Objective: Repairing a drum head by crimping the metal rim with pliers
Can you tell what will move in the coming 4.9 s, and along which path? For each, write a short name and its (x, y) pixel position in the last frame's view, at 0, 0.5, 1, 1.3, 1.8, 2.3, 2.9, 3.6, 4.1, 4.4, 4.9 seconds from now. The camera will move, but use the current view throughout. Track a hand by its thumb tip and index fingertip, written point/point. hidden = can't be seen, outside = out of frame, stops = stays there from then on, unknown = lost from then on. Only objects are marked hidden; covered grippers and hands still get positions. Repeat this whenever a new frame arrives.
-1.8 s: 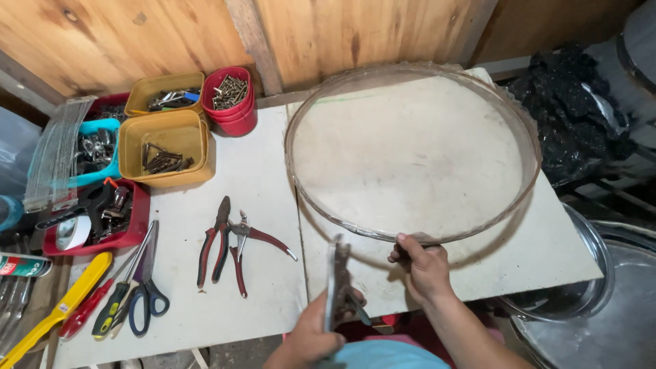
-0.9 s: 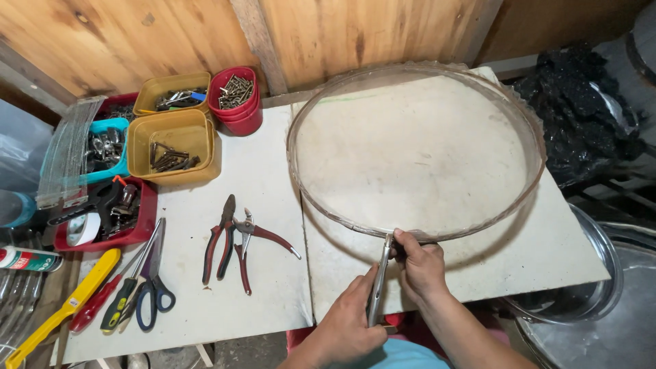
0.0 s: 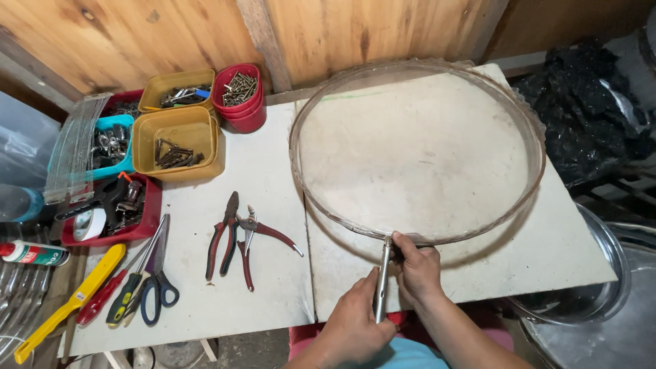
silver locking pliers: (382, 282) (366, 284) (371, 283) (373, 283) (375, 284) (375, 285) (370, 272) (379, 281) (379, 286) (382, 287) (380, 292)
red-handled slip-joint pliers with silver jaws: (255, 236) (255, 236) (255, 236) (255, 236) (255, 236) (255, 236) (255, 236) (255, 236) (256, 232) (268, 232) (313, 279)
left hand: (388, 323)/(391, 272) (366, 323)/(379, 268) (371, 323)/(375, 264) (374, 323)/(383, 265) (374, 324)/(394, 271) (375, 323)/(395, 273) (376, 286)/(376, 277) (299, 250)/(283, 241) (296, 236)/(247, 235) (278, 259)/(265, 246) (324, 289)/(328, 291)
right hand: (395, 233)/(395, 244) (391, 242)/(388, 253) (390, 237)/(390, 250) (389, 236)/(385, 244) (388, 238)/(385, 250) (388, 240)/(384, 252) (367, 335)/(341, 333) (357, 334)/(354, 342) (356, 335)/(357, 344) (359, 335)/(361, 347) (348, 345)/(358, 355)

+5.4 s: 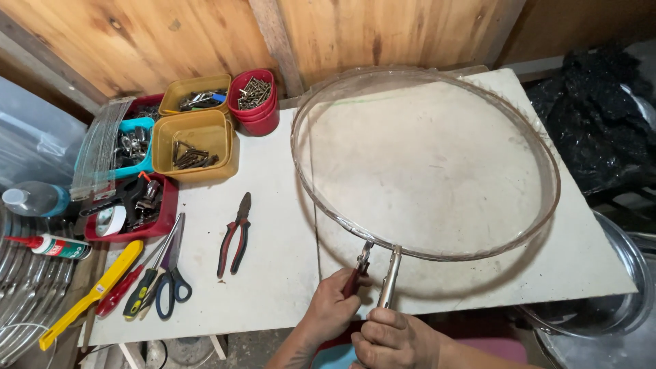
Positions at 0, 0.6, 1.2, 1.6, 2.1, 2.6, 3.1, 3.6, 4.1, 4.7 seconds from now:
left hand: (350, 302)/(371, 283) (350, 301)/(360, 292) (347, 301)/(358, 297) (350, 300)/(369, 286) (346, 306)/(345, 307) (353, 307)/(373, 289) (353, 309)/(354, 311) (343, 313)/(348, 313) (340, 312)/(349, 314) (354, 304)/(367, 296)
right hand: (352, 360)/(356, 342) (355, 340)/(358, 347) (348, 345)/(358, 355) (349, 346)/(355, 354) (352, 345)/(353, 352) (349, 353)/(356, 353) (352, 354)/(359, 359) (355, 352)/(364, 361) (353, 348)/(360, 357) (359, 348)/(357, 351)

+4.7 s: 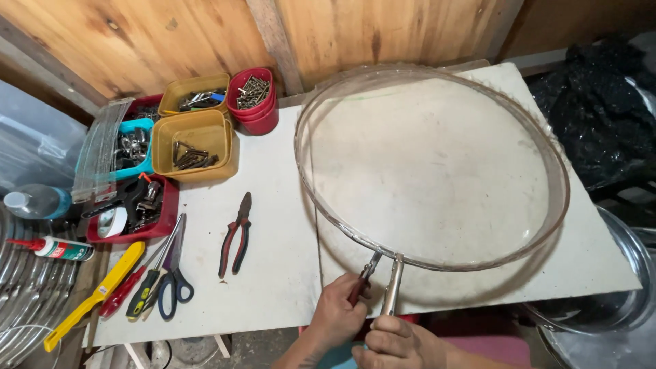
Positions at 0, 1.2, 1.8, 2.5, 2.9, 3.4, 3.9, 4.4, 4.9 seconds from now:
silver locking pliers: (390, 307) (396, 311) (398, 317) (398, 315) (397, 315) (388, 310) (383, 302) (380, 301) (380, 297)
red-handled slip-joint pliers with silver jaws: (363, 281) (371, 274) (357, 276) (351, 271) (353, 269) (358, 271) (362, 270) stops
left hand: (355, 304)/(368, 296) (368, 290)/(377, 274) (350, 291)/(356, 287) (346, 286)/(355, 284) (345, 289)/(360, 278) (349, 290)/(355, 285) (357, 284)/(372, 270) (355, 288)/(367, 276) (359, 282)/(371, 256)
right hand: (360, 349)/(358, 352) (373, 344)/(360, 355) (388, 342)/(379, 363) (389, 340)/(377, 361) (379, 345)/(369, 359) (366, 346)/(352, 353) (356, 346)/(347, 348) (350, 344)/(344, 348) (348, 339)/(344, 343)

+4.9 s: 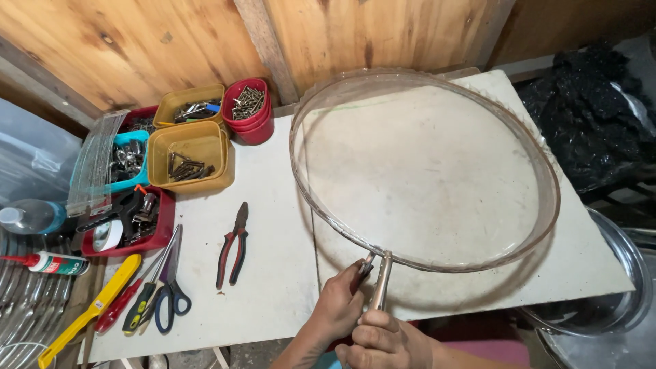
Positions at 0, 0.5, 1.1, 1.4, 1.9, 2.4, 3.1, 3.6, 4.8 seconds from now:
clear drum head with metal rim: (425, 170) (422, 169) (436, 158) (431, 157) (427, 152) (436, 149) (437, 144) (437, 146) (434, 149)
silver locking pliers: (377, 303) (375, 304) (371, 283) (368, 280) (365, 282) (366, 283) (394, 273) (394, 276) (394, 281)
red-handled slip-joint pliers with silver jaws: (362, 274) (360, 275) (316, 268) stops
left hand: (357, 289)/(368, 262) (356, 292)/(363, 283) (319, 274)/(305, 253) (366, 282)/(375, 289) (366, 310)/(373, 294) (368, 318)/(382, 281) (393, 309)/(410, 267) (396, 308)/(405, 286) (392, 303)/(410, 281)
right hand: (346, 346)/(343, 351) (343, 347)/(343, 352) (346, 328)/(334, 327) (353, 332)/(337, 319) (414, 248)/(408, 260) (411, 232)/(412, 244) (414, 219)/(416, 230) (413, 222)/(412, 234) (409, 227)/(404, 240)

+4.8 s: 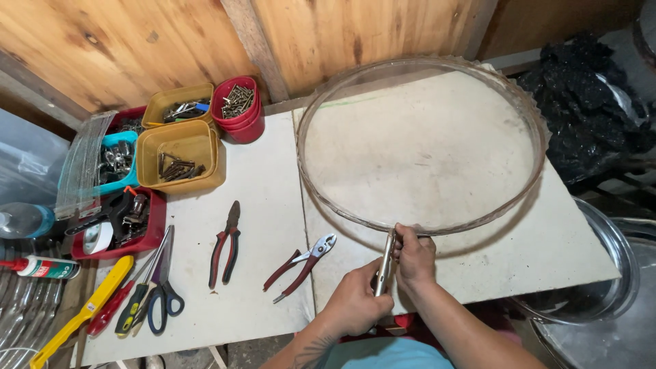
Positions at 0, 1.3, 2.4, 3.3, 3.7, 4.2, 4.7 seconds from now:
clear drum head with metal rim: (421, 146) (418, 157) (414, 159) stops
silver locking pliers: (382, 277) (372, 289) (374, 295) stops
red-handled slip-joint pliers with silver jaws: (306, 263) (307, 262) (345, 271) (347, 267) (351, 272) stops
left hand: (381, 299)/(399, 277) (311, 278)/(292, 253) (340, 296)/(357, 277) (339, 293)/(350, 288) (343, 299)/(349, 298) (346, 302)/(360, 291) (344, 306)/(351, 308)
right hand: (398, 224)/(393, 236) (349, 340)/(350, 346) (339, 347)/(344, 338) (339, 343)/(344, 341) (341, 348)/(347, 352) (344, 351)/(349, 354) (345, 352)/(349, 353)

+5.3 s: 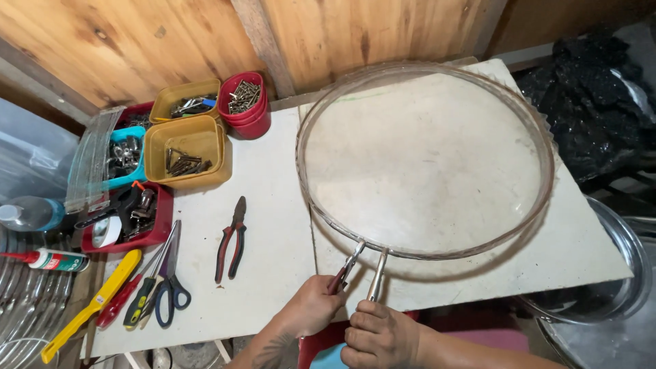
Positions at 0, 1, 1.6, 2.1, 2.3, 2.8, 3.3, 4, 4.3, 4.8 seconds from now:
silver locking pliers: (373, 294) (370, 293) (371, 293) (371, 292) (371, 292) (371, 293) (365, 289) (357, 283) (352, 282) (346, 282)
red-handled slip-joint pliers with silver jaws: (343, 272) (344, 273) (352, 277) (345, 272) (344, 272) (338, 271) (323, 263) (310, 258) stops
left hand: (342, 298)/(329, 300) (343, 304)/(329, 301) (345, 306)/(341, 308) (338, 300)/(334, 302) (338, 300)/(334, 302) (331, 297)/(329, 299) (319, 280)/(321, 289) (354, 282)/(360, 301) (358, 290)/(358, 295) (353, 290)/(353, 294)
right hand: (349, 346)/(350, 349) (342, 357)/(345, 347) (343, 339)/(343, 344) (343, 351)/(347, 346) (345, 347)/(347, 345) (344, 345)/(347, 345) (338, 333)/(339, 338) (338, 320)/(323, 319) (361, 333)/(360, 322) (451, 238)/(433, 246)

